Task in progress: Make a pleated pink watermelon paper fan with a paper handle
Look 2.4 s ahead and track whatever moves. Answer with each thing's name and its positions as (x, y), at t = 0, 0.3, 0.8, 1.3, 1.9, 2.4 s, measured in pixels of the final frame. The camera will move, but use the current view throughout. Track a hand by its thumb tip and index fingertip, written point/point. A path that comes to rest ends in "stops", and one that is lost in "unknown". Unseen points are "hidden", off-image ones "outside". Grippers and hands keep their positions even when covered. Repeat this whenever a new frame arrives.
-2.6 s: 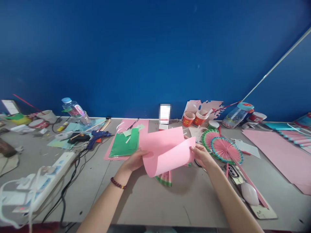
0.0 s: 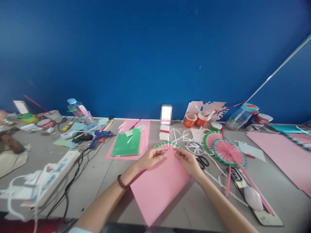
pink paper sheet: (159, 186) (164, 178) (172, 193) (175, 166) (164, 150) (143, 142)
pack of green paper: (126, 144) (126, 144) (126, 144) (126, 144) (120, 141) (117, 142)
left hand: (166, 157)/(170, 149) (161, 158)/(165, 157) (153, 151)/(156, 153) (140, 135)/(141, 134) (133, 140)/(135, 140) (131, 139)/(134, 139)
right hand: (175, 154)/(172, 150) (180, 150)/(180, 150) (181, 153)/(177, 149) (186, 148)/(185, 148) (178, 143)/(177, 142) (148, 135)/(147, 133)

